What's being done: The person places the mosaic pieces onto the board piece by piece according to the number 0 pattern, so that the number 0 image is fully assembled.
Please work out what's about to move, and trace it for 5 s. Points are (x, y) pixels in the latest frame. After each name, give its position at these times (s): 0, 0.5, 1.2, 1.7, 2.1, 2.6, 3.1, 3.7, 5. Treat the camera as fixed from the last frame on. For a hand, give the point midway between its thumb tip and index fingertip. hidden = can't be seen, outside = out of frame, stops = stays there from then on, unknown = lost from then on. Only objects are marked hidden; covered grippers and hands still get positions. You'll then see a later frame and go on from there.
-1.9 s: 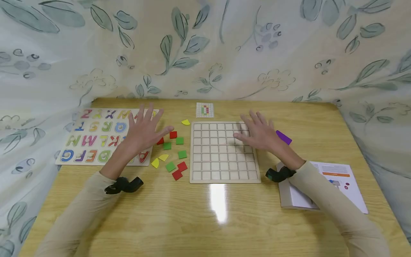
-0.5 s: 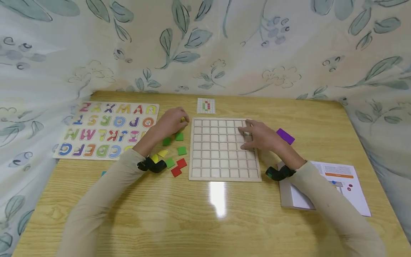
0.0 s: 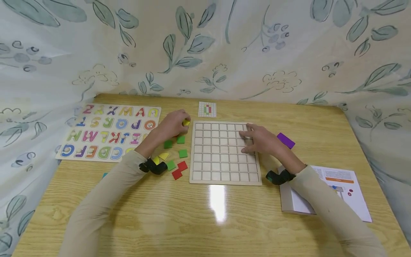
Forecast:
yellow quarter-circle tile: (186, 123) (186, 124) (205, 129) (213, 132) (215, 135) stops
left hand: (190, 125) (189, 126) (208, 131) (217, 134) (219, 136) (218, 137) (219, 139) (179, 142) (163, 141)

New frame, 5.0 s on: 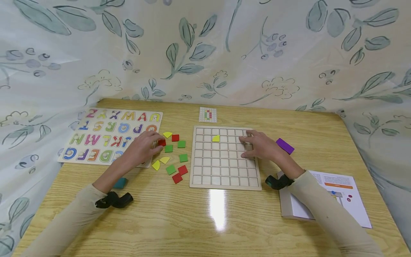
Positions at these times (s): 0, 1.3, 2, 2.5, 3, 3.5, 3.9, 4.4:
yellow quarter-circle tile: (168, 134) (168, 134) (167, 133) (222, 131) (232, 138) stops
left hand: (165, 145) (166, 144) (172, 135) (221, 135) (234, 140) (233, 141) (205, 143) (163, 147)

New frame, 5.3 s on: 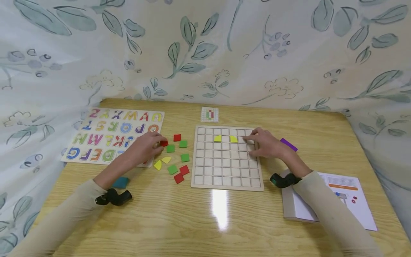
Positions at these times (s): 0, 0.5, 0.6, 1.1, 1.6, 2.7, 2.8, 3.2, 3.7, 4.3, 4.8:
red square tile: (164, 143) (163, 142) (164, 141) (206, 136) (225, 136) stops
left hand: (166, 146) (166, 144) (166, 143) (208, 140) (227, 139) (204, 155) (195, 157) (178, 154) (180, 142) (181, 138) (182, 138)

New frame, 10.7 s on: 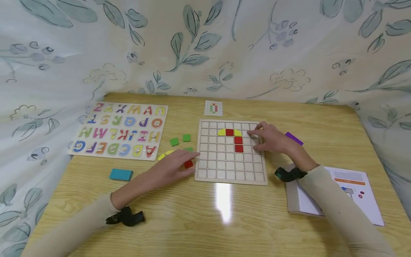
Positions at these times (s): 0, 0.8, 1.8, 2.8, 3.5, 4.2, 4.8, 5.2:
red square tile: (188, 164) (188, 164) (188, 163) (240, 158) stops
left hand: (200, 164) (189, 164) (188, 168) (237, 159) (239, 159) (236, 158) (214, 165) (167, 157)

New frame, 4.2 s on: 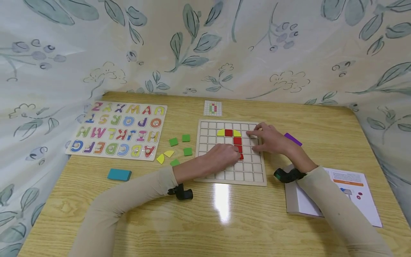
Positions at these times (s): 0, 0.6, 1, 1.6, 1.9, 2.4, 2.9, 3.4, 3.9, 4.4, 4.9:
yellow quarter-circle tile: (161, 158) (161, 158) (161, 158) (160, 158) (161, 158) (162, 165) (163, 165) (186, 165) (212, 166) (229, 166) (238, 166)
left hand: (235, 159) (213, 166) (166, 157) (164, 161) (162, 167) (162, 167) (163, 167) (186, 161) (217, 169) (234, 168) (242, 168)

